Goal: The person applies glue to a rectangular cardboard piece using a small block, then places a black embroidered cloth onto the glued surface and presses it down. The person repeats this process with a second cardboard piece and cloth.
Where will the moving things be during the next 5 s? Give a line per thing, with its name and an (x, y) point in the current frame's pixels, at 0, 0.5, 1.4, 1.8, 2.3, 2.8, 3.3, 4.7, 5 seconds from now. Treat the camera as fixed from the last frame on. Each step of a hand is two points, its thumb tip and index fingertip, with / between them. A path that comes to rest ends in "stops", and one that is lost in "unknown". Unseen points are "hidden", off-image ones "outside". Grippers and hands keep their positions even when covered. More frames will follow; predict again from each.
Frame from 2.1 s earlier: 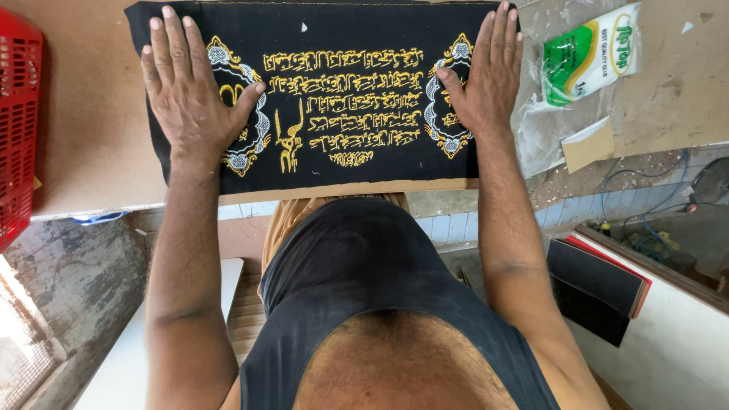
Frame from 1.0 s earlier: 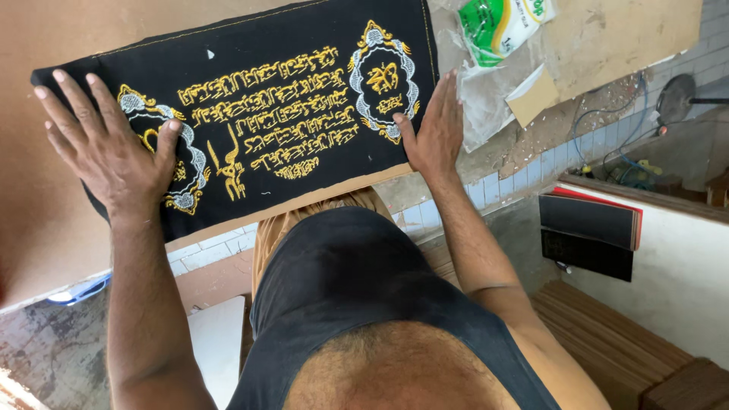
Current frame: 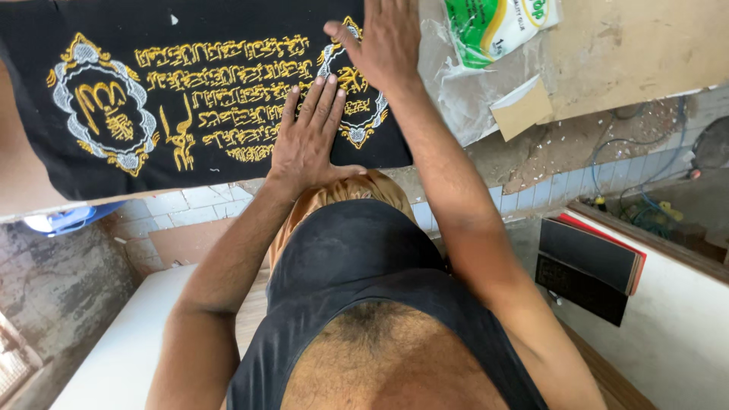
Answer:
black embroidered cloth on board: (216, 91) (229, 92) (214, 84) (207, 80) (209, 77) (228, 64) (229, 62) (231, 82) (220, 72)
left hand: (366, 174)/(338, 89) (355, 164)/(323, 87) (146, 118)/(57, 88) outside/(54, 128) (43, 126)/(76, 149) (81, 120)/(110, 130) outside/(27, 23) outside (305, 62)/outside
right hand: (326, 30)/outside (347, 146)/(391, 92) (296, 100)/(343, 39) (238, 84)/(272, 18) (93, 102)/(108, 28) (68, 138)/(69, 63) (50, 150)/(49, 67) (328, 20)/outside (337, 11)/outside

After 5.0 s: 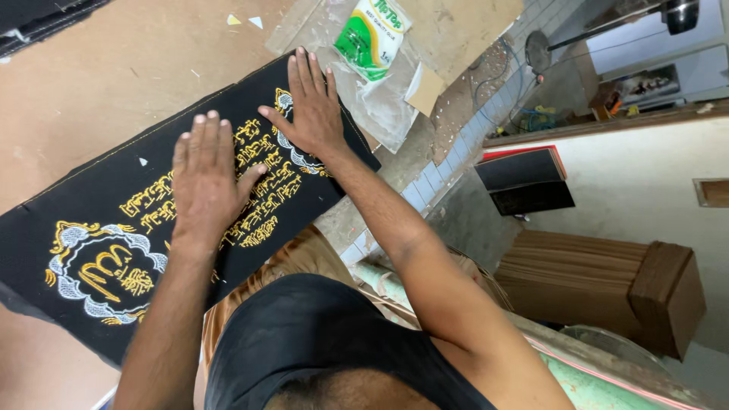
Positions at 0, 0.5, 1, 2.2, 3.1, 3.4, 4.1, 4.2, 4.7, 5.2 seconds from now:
black embroidered cloth on board: (194, 205) (198, 208) (227, 201) (206, 202) (213, 198) (209, 203) (205, 196) (209, 201) (204, 205) (202, 205)
left hand: (261, 163)/(219, 120) (90, 244)/outside (101, 228)/outside (343, 186)/(307, 147) (353, 206)/(310, 150) (352, 206)/(307, 152) (270, 213)/(211, 194) (213, 241)/(141, 240) (152, 269)/(62, 288) (55, 257)/outside
right hand: (262, 111)/(296, 58) (265, 118)/(297, 67) (170, 257)/(184, 177) (326, 166)/(347, 123) (297, 155)/(315, 96) (290, 132)/(309, 79) (298, 201)/(314, 140) (294, 203)/(311, 141) (292, 202)/(311, 144) (297, 200)/(315, 147)

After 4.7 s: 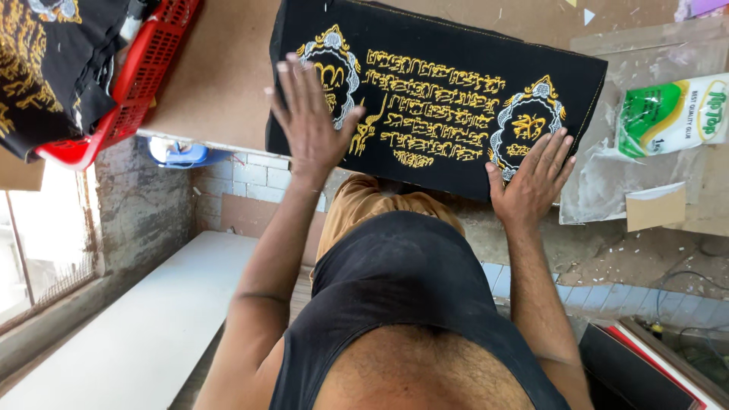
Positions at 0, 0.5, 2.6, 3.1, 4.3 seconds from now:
black embroidered cloth on board: (431, 102) (427, 99) hidden outside outside
rectangular brown cardboard sheet: hidden hidden (418, 105) (418, 105) (391, 94)
left hand: (361, 110)/(309, 68) (330, 44)/outside unknown
right hand: (488, 161)/(552, 134) (492, 164)/(553, 139) (565, 237)/(566, 231) (521, 202)/(571, 199) (602, 208)/(627, 216)

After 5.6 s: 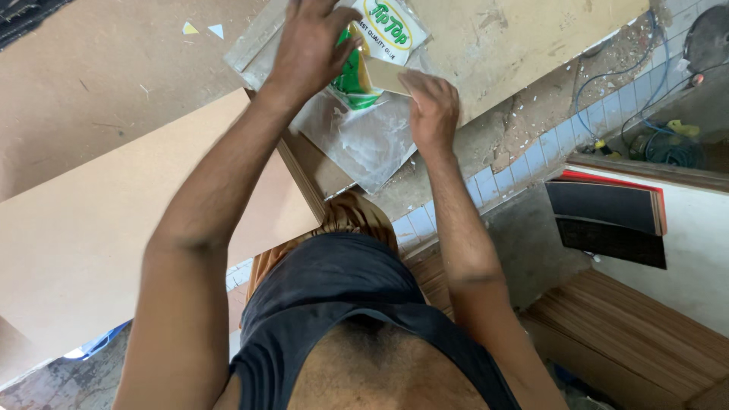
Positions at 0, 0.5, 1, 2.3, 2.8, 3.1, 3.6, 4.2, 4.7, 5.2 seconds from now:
rectangular brown cardboard sheet: (125, 228) (125, 228) (125, 228) (125, 228) (141, 203) (143, 202) (219, 189) (201, 183) (206, 175) (198, 186)
small tan glue spreader block: (390, 77) (372, 60) (358, 80) (385, 131) (367, 141) (399, 163) (295, 205) (290, 183) (143, 249) (214, 253)
green and white glue bag: (374, 46) (386, 55) (388, 50) (361, 46) stops
left hand: (353, 45)/(353, 21) (374, 41)/(386, 6) (377, 38)/outside (69, 186)/(20, 178) (28, 302)/(27, 312) (50, 291)/(25, 299) (83, 221)/(44, 195) (108, 189)/(61, 174) (109, 169)/(51, 150) (110, 200)/(65, 188)
right hand: (413, 94)/(406, 75) (394, 64)/(383, 50) (381, 79)/(370, 70) (406, 143)/(394, 127) (390, 154)/(375, 142) (401, 181)/(397, 174) (306, 243)/(299, 230) (269, 226)/(269, 212) (130, 301)/(121, 288) (215, 282)/(214, 268)

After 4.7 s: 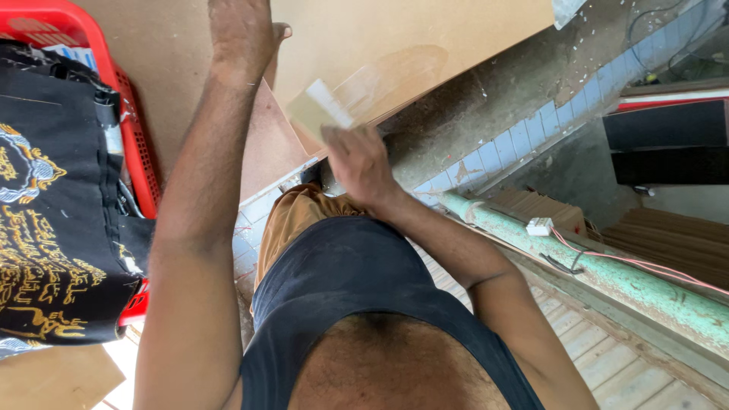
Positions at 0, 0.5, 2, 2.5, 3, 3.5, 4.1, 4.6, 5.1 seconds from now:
rectangular brown cardboard sheet: (382, 46) (380, 49) (354, 64) (359, 64) (369, 34) (337, 113) (330, 99) (322, 103) (319, 95)
small tan glue spreader block: (320, 112) (367, 138) (441, 104) (428, 90) (458, 166) (501, 114) (488, 82) (487, 80) (439, 135)
left hand: (287, 33)/outside (297, 56)/(263, 35) (336, 136)/(318, 81) (324, 113)/(327, 93) (351, 133)/(360, 110) (290, 219)/(241, 158) (281, 215)/(238, 189) (272, 216)/(218, 196) (277, 209)/(216, 184)
right hand: (327, 146)/(324, 129) (387, 151)/(379, 142) (432, 133)/(435, 131) (425, 112)/(425, 107) (461, 182)/(455, 175) (513, 128)/(506, 118) (507, 94)/(494, 82) (502, 97)/(493, 90) (455, 150)/(454, 135)

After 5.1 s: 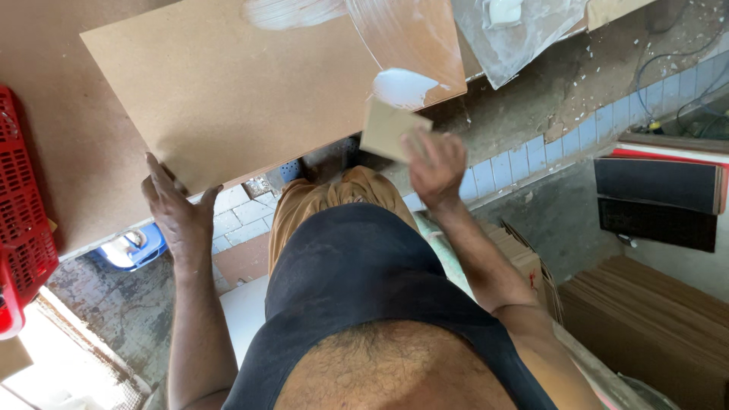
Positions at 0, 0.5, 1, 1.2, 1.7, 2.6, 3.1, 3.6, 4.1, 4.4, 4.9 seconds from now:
rectangular brown cardboard sheet: (279, 74) (303, 61) (317, 52) (311, 48) (325, 48) (343, 36) (340, 38) (314, 57) (303, 57) (296, 66) (294, 66)
small tan glue spreader block: (393, 132) (286, 145) (269, 105) (279, 100) (250, 99) (242, 126) (220, 168) (369, 94) (552, 42) (515, 38) (547, 80)
left hand: (220, 190)/(145, 156) (208, 162)/(161, 124) (182, 118)/(179, 116) (183, 118)/(179, 115) (191, 117)/(186, 115) (189, 112)/(184, 109) (189, 112)/(185, 110) (191, 131)/(185, 125) (184, 141)/(175, 135) (176, 145)/(166, 141) (152, 120)/(133, 98)
right hand: (409, 150)/(409, 134) (316, 155)/(315, 147) (291, 131)/(291, 121) (307, 124)/(310, 117) (272, 118)/(275, 106) (265, 150)/(261, 140) (249, 162)/(245, 150) (386, 117)/(384, 109) (548, 71)/(555, 58) (526, 64)/(526, 44) (552, 97)/(542, 91)

